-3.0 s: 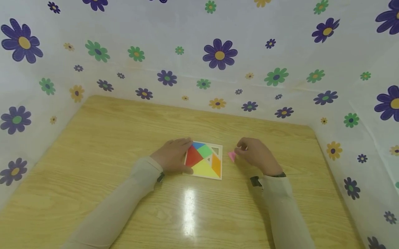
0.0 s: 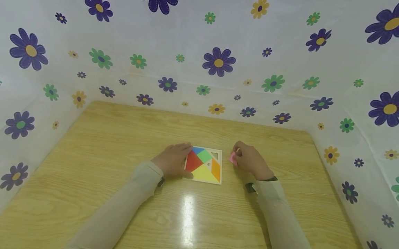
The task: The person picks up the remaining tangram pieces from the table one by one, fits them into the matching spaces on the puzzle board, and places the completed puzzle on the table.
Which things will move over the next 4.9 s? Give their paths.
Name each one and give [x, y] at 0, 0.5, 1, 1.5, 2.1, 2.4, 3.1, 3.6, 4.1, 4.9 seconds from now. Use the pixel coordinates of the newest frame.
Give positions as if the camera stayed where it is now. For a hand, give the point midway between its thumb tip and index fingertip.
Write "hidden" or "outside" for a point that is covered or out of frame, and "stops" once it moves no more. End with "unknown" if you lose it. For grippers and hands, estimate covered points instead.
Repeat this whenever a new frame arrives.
small pink triangle tangram piece: [233, 159] [231, 157] [230, 149] [222, 146] [211, 160] [209, 162] stops
right hand: [234, 154] [230, 153] [232, 146] [225, 142] [214, 155] [212, 157] [211, 157] [210, 159] [211, 158] [219, 151]

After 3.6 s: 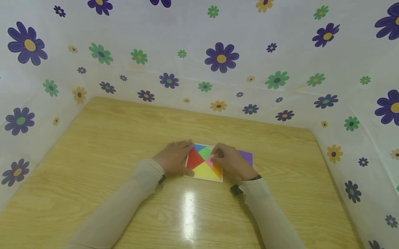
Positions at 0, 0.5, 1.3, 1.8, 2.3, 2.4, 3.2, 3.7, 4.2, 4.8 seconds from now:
purple triangle tangram piece: [247, 156] [247, 156] [247, 156] [247, 156] [247, 155] [247, 155] [247, 155] [247, 156] [244, 156] [234, 146]
right hand: [212, 157] [213, 156] [221, 149] [245, 149] [249, 158] [249, 159] [251, 160] [251, 161] [246, 158] [237, 145]

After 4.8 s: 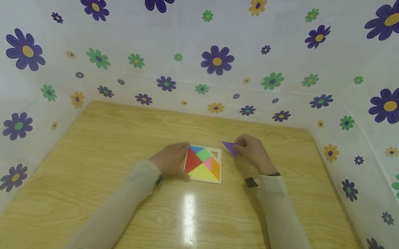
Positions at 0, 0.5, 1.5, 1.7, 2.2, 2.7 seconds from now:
purple triangle tangram piece: [231, 147] [222, 147] [215, 152] stops
right hand: [235, 146] [227, 146] [218, 149] [217, 148] [218, 151] [218, 153]

